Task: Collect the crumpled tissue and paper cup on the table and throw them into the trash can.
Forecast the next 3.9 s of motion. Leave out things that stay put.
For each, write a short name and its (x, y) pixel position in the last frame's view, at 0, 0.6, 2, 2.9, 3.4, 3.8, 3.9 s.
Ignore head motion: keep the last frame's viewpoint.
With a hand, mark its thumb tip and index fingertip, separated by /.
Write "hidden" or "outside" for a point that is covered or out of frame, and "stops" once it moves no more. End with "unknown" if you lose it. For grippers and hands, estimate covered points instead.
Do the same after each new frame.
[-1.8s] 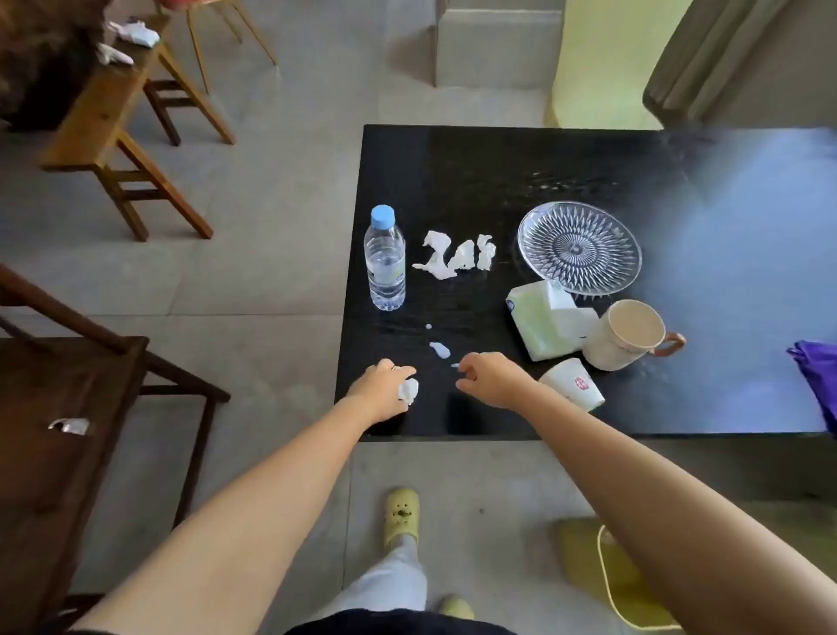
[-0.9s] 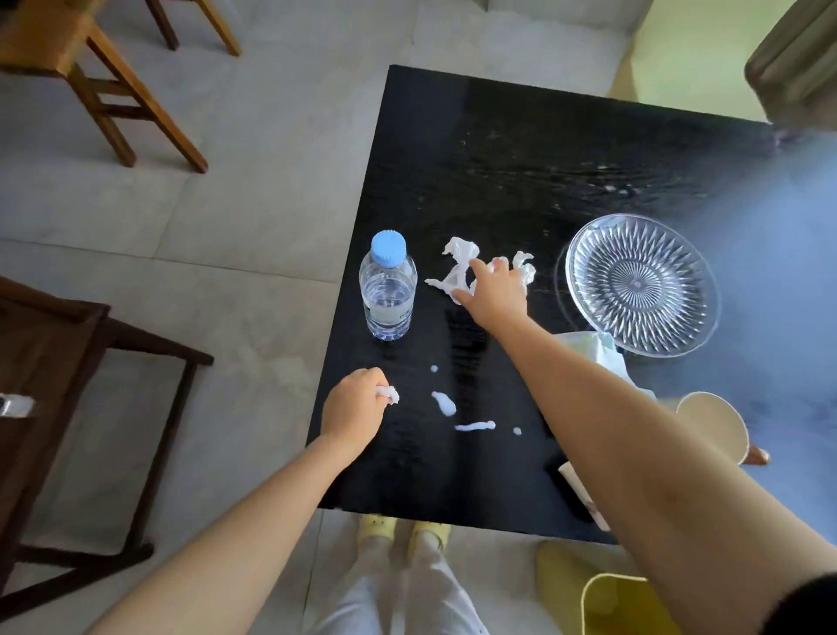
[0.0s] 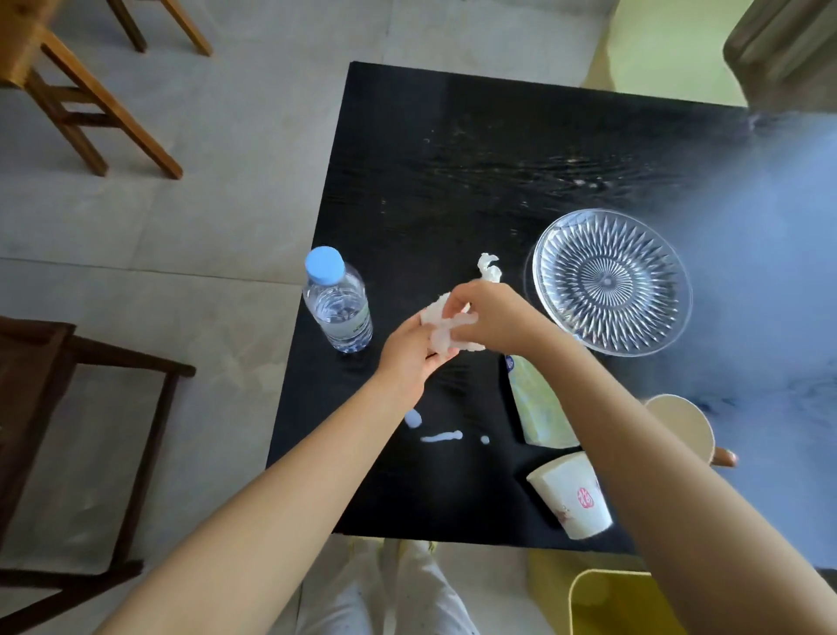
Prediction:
crumpled white tissue pieces: (445, 327) (455, 322) (531, 395) (670, 466) (730, 551) hidden hidden
white paper cup with red print: (572, 495) (572, 495) (561, 473) (632, 470) (683, 537) outside outside
left hand: (442, 340)/(453, 312) (445, 322)/(448, 312) (533, 389)/(533, 380) (657, 475)/(682, 433) (696, 563)/(724, 489) outside outside
right hand: (454, 327)/(444, 317) (493, 282)/(495, 256) (537, 498)/(596, 459) (600, 491)/(664, 464) (691, 577)/(738, 554) outside outside

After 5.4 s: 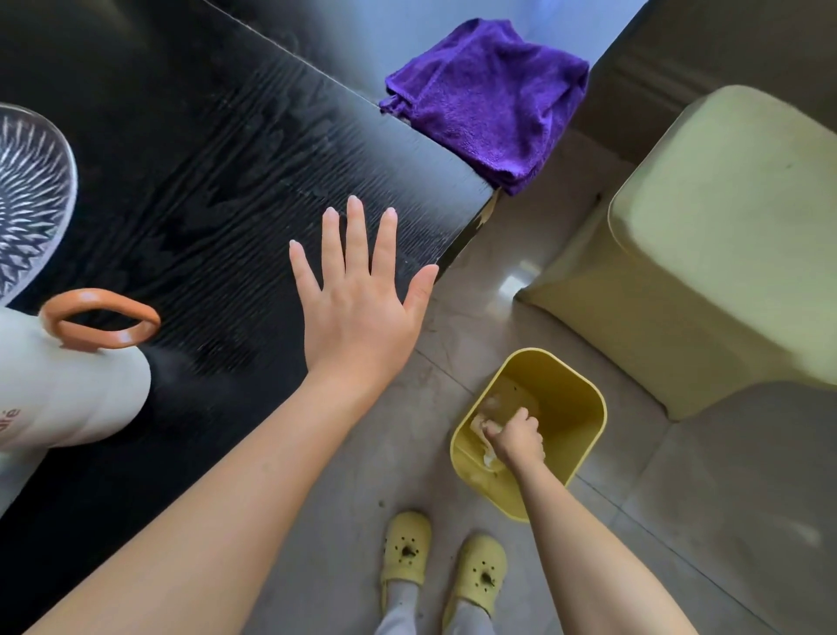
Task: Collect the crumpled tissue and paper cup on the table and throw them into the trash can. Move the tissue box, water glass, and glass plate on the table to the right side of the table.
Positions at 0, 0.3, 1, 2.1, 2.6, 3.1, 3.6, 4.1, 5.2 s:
white paper cup with red print: (487, 429) (495, 417) (502, 423) stops
green soft tissue pack: (16, 477) (16, 477) (16, 477) outside (27, 412) outside outside (22, 29) outside
cream mug with orange handle: (65, 377) (65, 377) (65, 377) outside outside outside outside outside outside
left hand: (425, 268)/(379, 212) (423, 269)/(378, 214) (386, 301)/(365, 248) outside outside outside outside outside outside
right hand: (488, 420)/(516, 415) (486, 428)/(516, 405) (461, 367)/(477, 338) (69, 335)/(57, 356) outside/(9, 240) outside outside outside outside

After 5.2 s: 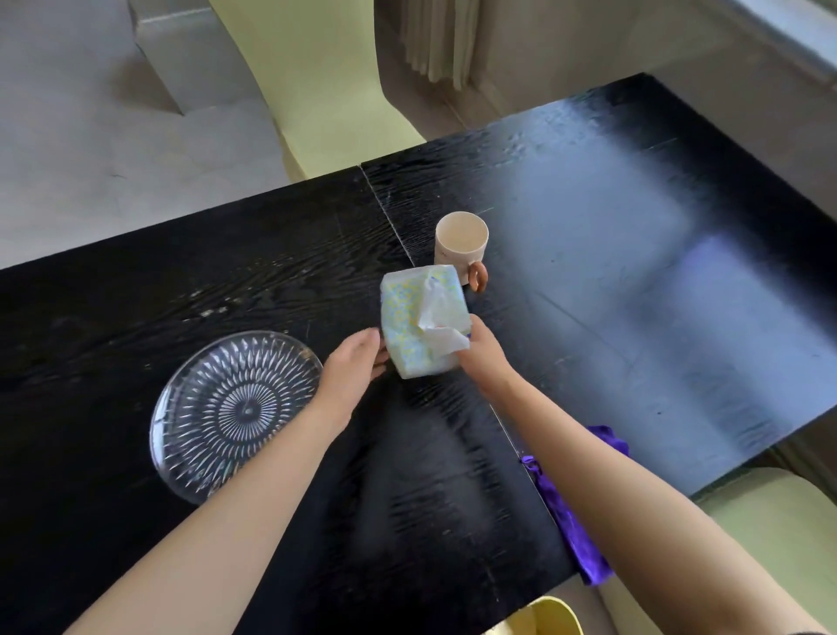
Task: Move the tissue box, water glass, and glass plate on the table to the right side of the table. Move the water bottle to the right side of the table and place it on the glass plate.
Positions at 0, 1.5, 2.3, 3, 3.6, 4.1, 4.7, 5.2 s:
green soft tissue pack: (424, 319) (497, 340) stops
patterned glass plate: (242, 412) (355, 295) (612, 330) (601, 333) stops
left hand: (377, 335)/(383, 329) (394, 368)/(407, 333) (516, 388)/(519, 346) (513, 388)/(513, 353) (381, 371)/(367, 364) outside outside outside
right hand: (431, 337)/(438, 328) (423, 294)/(411, 301) (644, 375)/(644, 375) (624, 395)/(644, 399) (464, 354)/(489, 327) (47, 484)/(111, 435) outside outside

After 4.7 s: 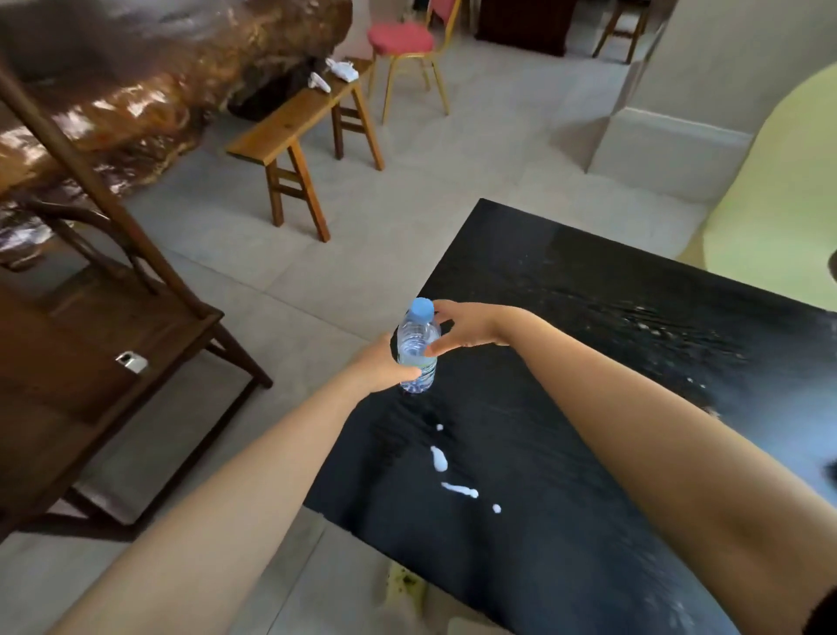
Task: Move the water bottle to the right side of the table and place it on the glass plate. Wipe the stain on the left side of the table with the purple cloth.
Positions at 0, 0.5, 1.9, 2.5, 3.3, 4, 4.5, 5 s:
water bottle with blue cap: (417, 347) (446, 342) outside outside outside stops
left hand: (417, 369)/(406, 341) (459, 353)/(436, 329) outside outside outside outside outside outside
right hand: (424, 352)/(423, 314) (445, 320)/(444, 313) outside outside outside outside outside outside

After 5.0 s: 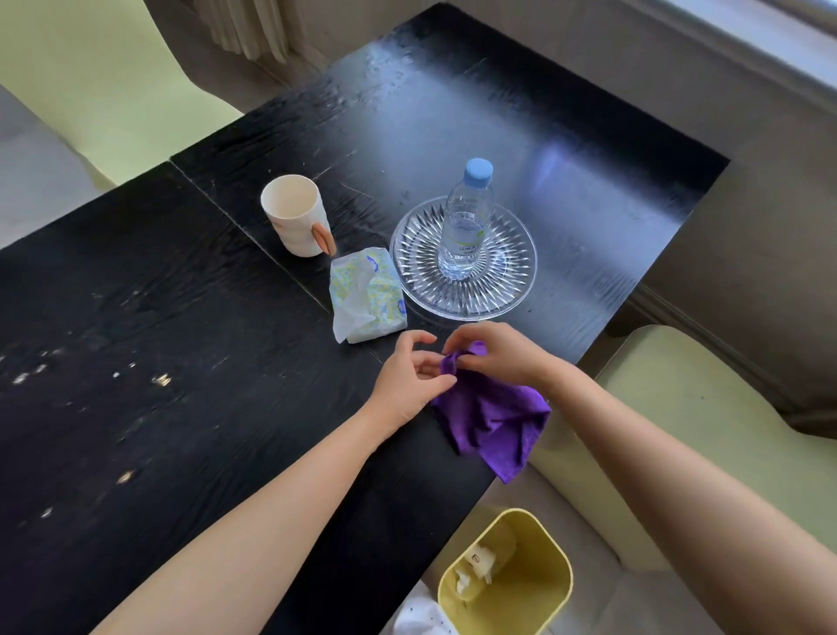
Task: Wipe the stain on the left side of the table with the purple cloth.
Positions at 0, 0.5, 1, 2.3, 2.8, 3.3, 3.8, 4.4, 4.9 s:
purple cloth: (490, 412) (303, 326) (16, 373) outside outside outside outside outside outside
left hand: (454, 380)/(435, 341) (304, 301)/(316, 293) (1, 311)/(14, 291) outside outside outside outside outside outside
right hand: (457, 363)/(445, 353) (287, 248)/(295, 252) outside outside outside outside outside outside outside

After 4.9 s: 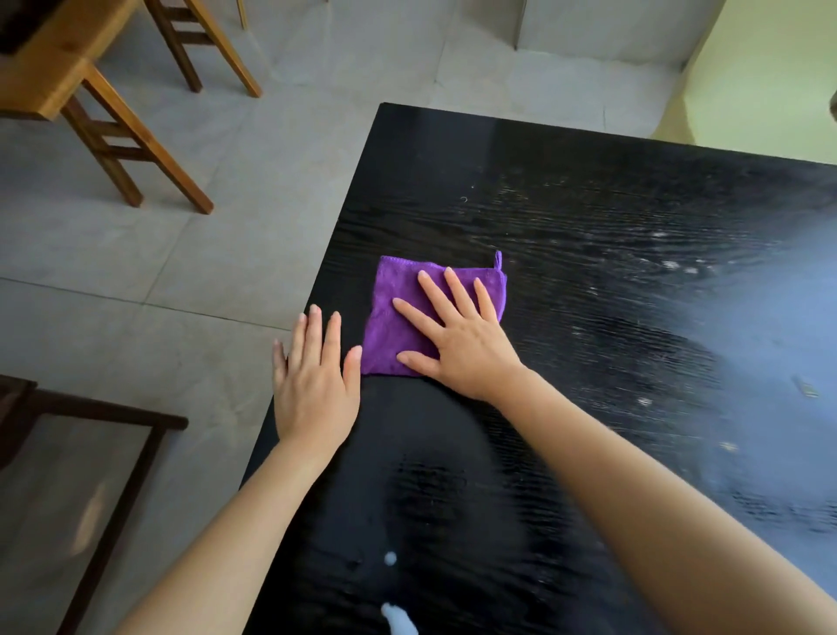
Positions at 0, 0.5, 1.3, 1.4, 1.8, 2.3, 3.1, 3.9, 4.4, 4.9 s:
purple cloth: (429, 314) (431, 304) (723, 368) (758, 387) (780, 451) (620, 442) (366, 545) outside (761, 628) outside
left hand: (356, 347)/(333, 317) (394, 379)/(360, 339) (379, 403)/(367, 354) (365, 425)/(353, 373) (352, 478)/(339, 421) (327, 614)/(310, 516) outside outside outside outside/(331, 634)
right hand: (400, 355)/(397, 298) (415, 329)/(400, 289) (720, 401)/(705, 369) (756, 423)/(744, 391) (765, 475)/(762, 440) (599, 447)/(596, 417) (358, 573)/(348, 528) outside outside/(743, 597) outside

